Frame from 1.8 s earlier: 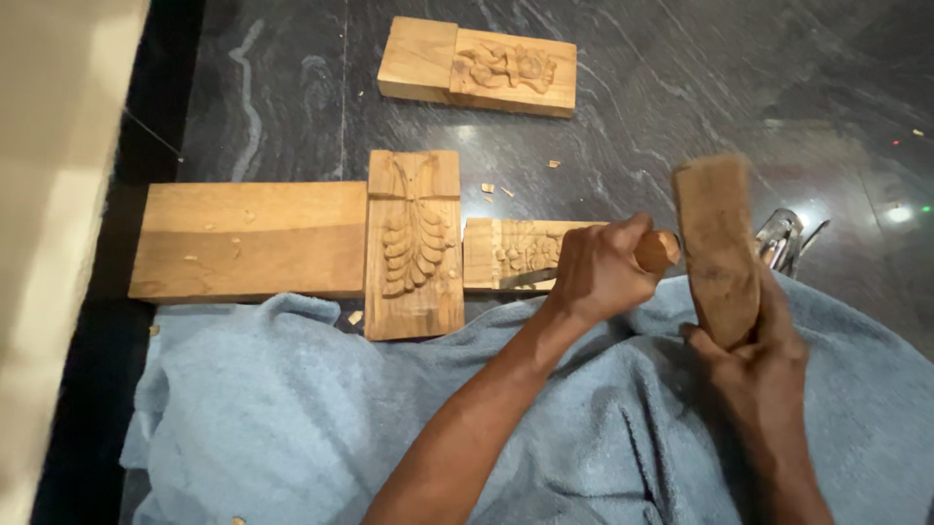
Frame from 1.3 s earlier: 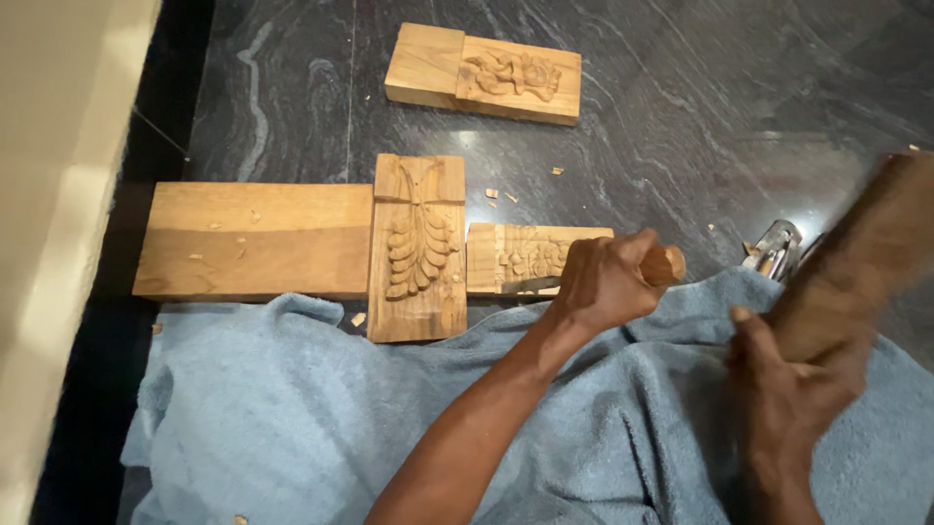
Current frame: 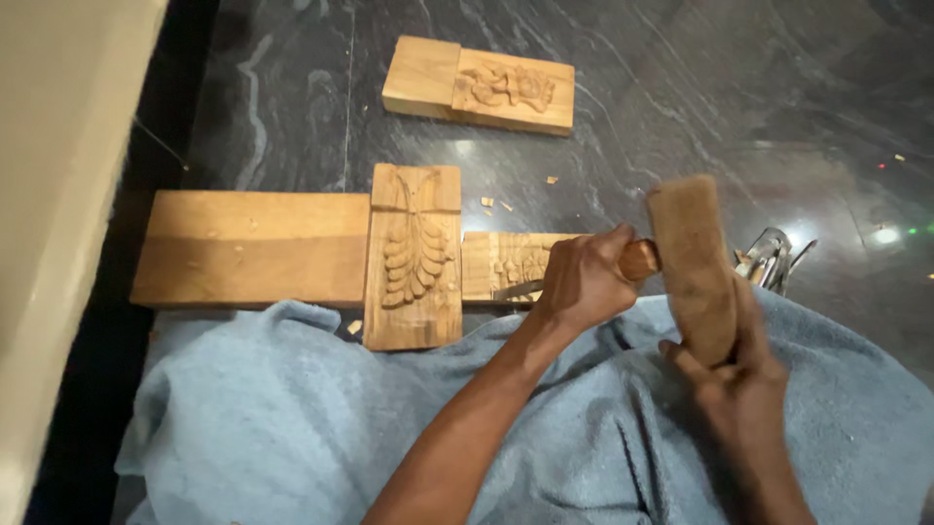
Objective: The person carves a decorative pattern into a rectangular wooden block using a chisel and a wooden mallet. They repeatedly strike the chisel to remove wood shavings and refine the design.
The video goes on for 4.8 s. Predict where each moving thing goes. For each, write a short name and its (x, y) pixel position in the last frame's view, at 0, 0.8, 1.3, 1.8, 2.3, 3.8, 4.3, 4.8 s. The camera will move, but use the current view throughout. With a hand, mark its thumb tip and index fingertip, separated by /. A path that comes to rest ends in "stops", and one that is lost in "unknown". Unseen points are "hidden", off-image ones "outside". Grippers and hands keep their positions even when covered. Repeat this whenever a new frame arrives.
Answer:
wooden-handled chisel: (636, 260) (656, 280) (708, 315) (653, 285) (644, 270) (624, 235) (648, 269) (658, 277)
wooden mallet: (696, 276) (756, 271) (762, 269) (757, 274) (873, 338) (765, 269) (764, 271) (755, 274)
left hand: (636, 258)/(629, 244) (663, 280)/(643, 268) (748, 336)/(717, 269) (657, 289)/(637, 277) (652, 261)/(628, 260) (624, 236)/(608, 219) (646, 269)/(634, 257) (652, 282)/(645, 260)
right hand: (676, 338)/(730, 291) (690, 320)/(724, 301) (705, 318)/(727, 297) (695, 322)/(724, 301) (789, 307)/(796, 333) (697, 316)/(729, 301) (699, 317)/(727, 308) (697, 323)/(723, 313)

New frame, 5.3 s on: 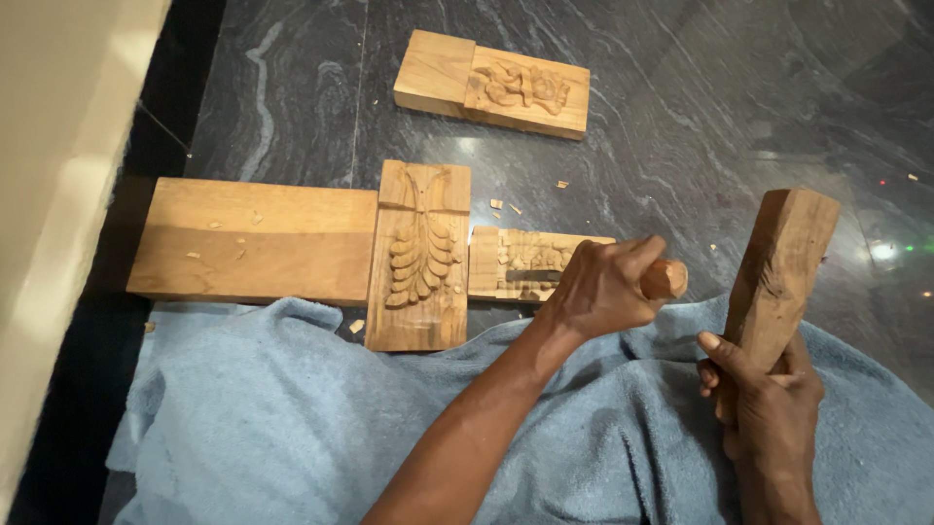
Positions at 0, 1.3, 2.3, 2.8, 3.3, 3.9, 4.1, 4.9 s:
wooden-handled chisel: (661, 279) (655, 255) (683, 268) (665, 248) (663, 261) (664, 253) (661, 253) (604, 223)
wooden mallet: (771, 292) (714, 267) (795, 267) (797, 270) (841, 266) (889, 283) (765, 255) (788, 260)
left hand: (659, 276)/(646, 268) (647, 252)/(641, 244) (690, 271)/(674, 255) (676, 248)/(649, 241) (659, 256)/(651, 251) (651, 255)/(651, 244) (655, 251)/(650, 241) (623, 229)/(605, 200)
right hand: (706, 337)/(734, 326) (702, 318)/(757, 291) (725, 320)/(759, 304) (723, 326)/(762, 299) (751, 325)/(800, 305) (765, 300)/(795, 306) (716, 305)/(763, 281) (714, 308)/(746, 298)

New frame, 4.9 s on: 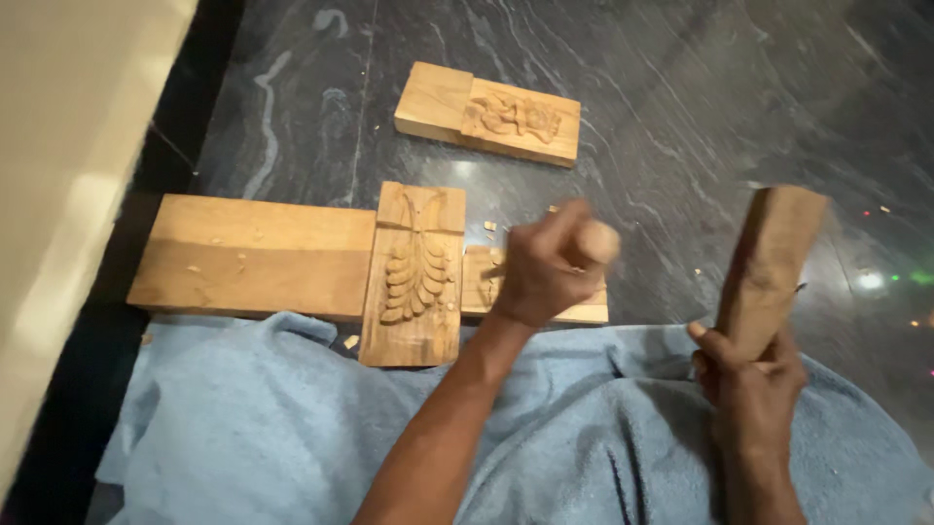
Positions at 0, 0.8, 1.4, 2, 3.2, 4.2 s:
wooden-handled chisel: (591, 244) (640, 263) (644, 260) (638, 254) (642, 245) (643, 254)
wooden mallet: (765, 281) (771, 288) (825, 278) (830, 269) (816, 253) (869, 310)
left hand: (609, 249)/(592, 222) (648, 262)/(630, 253) (640, 263)/(632, 246) (623, 259)/(628, 241) (645, 249)/(631, 236) (641, 258)/(634, 243)
right hand: (697, 327)/(727, 317) (703, 336)/(738, 316) (753, 326)/(769, 328) (710, 306)/(744, 306) (773, 279)/(769, 282) (818, 288)/(831, 302)

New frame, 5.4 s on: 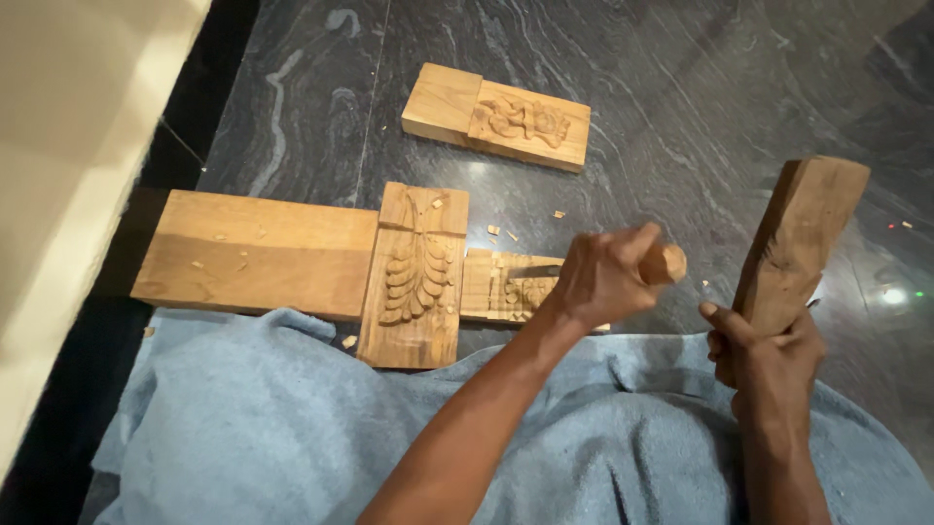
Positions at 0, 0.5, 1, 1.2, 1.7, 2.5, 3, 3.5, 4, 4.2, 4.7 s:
wooden-handled chisel: (661, 264) (643, 233) (643, 249) (640, 235) (633, 236) (643, 252) (636, 236) (642, 261) (645, 235) (641, 232) (635, 235)
wooden mallet: (788, 260) (783, 256) (879, 305) (777, 242) (747, 240) (792, 242) (791, 242) (829, 241) (849, 236) (695, 243) (759, 235)
left hand: (662, 260)/(650, 246) (637, 233)/(630, 221) (647, 250)/(632, 241) (634, 242)/(625, 224) (628, 240)/(621, 229) (654, 246)/(630, 238) (644, 228)/(620, 236) (641, 256)/(629, 249) (635, 241)/(634, 226) (627, 238)/(633, 204) (622, 243)/(621, 229)
right hand: (710, 303)/(743, 305) (708, 309)/(741, 307) (799, 289)/(811, 305) (712, 308)/(730, 300) (695, 295)/(732, 283) (708, 295)/(746, 296) (709, 295)/(749, 295) (737, 289)/(777, 285) (745, 276)/(775, 287) (670, 311)/(698, 292) (686, 299)/(716, 296)

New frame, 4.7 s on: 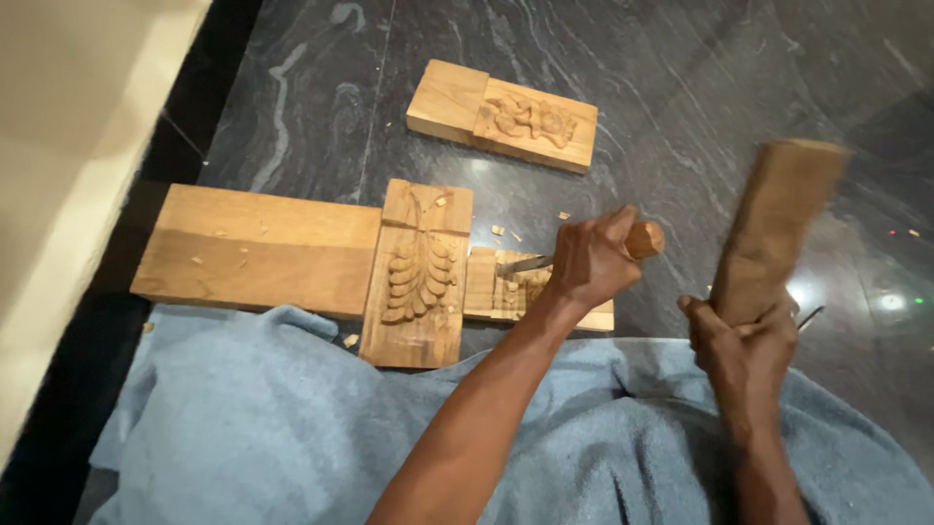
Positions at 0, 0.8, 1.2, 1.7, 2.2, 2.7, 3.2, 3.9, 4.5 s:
wooden-handled chisel: (642, 239) (642, 244) (700, 227) (649, 242) (636, 211) (650, 241) (640, 232) (686, 227) (646, 219)
wooden mallet: (768, 242) (793, 244) (794, 244) (794, 247) (808, 245) (834, 231) (695, 246) (799, 250) (809, 248)
left hand: (629, 247)/(627, 232) (649, 240)/(632, 235) (716, 224)/(678, 215) (652, 238)/(641, 234) (640, 207)/(624, 205) (640, 242)/(640, 228) (634, 233)/(629, 221) (684, 225)/(676, 215) (647, 225)/(630, 219)
right hand: (692, 305)/(722, 303) (708, 300)/(744, 298) (708, 301)/(746, 296) (710, 304)/(753, 302) (719, 304)/(765, 307) (724, 286)/(758, 281) (671, 310)/(703, 282) (712, 290)/(736, 298) (724, 296)/(759, 304)

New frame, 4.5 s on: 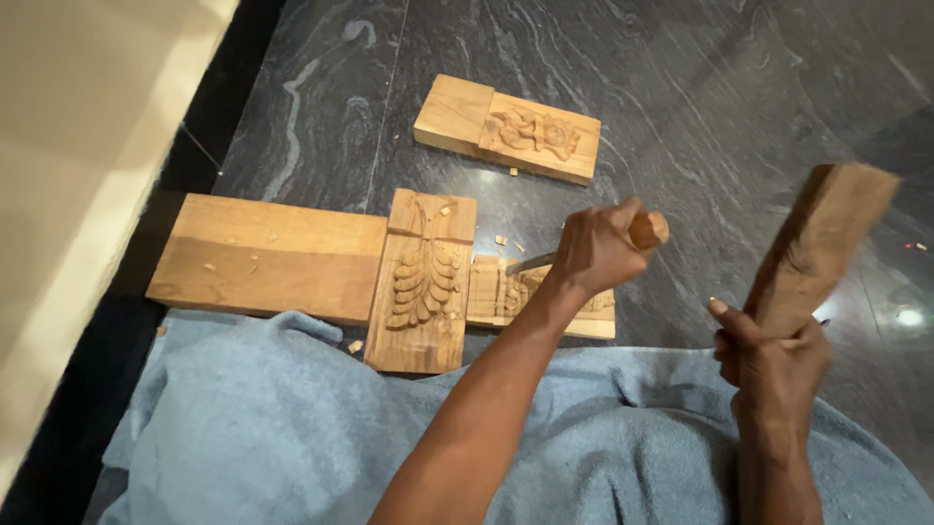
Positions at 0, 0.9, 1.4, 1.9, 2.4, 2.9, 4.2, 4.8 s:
wooden-handled chisel: (647, 230) (635, 232) (650, 233) (633, 197) (640, 220) (626, 219) (638, 200) (632, 236)
wooden mallet: (808, 260) (691, 257) (776, 251) (880, 290) (835, 260) (727, 239) (823, 226) (718, 226)
left hand: (648, 236)/(631, 230) (636, 228)/(623, 222) (654, 232)/(636, 225) (643, 198)/(624, 200) (636, 226)/(627, 206) (632, 214)/(614, 211) (631, 211)/(624, 200) (644, 229)/(626, 224)
right hand: (724, 307)/(760, 315) (662, 311)/(705, 284) (701, 300)/(736, 305) (808, 279)/(835, 298) (726, 267)/(754, 264) (674, 296)/(714, 280) (713, 271)/(754, 260) (660, 284)/(688, 282)

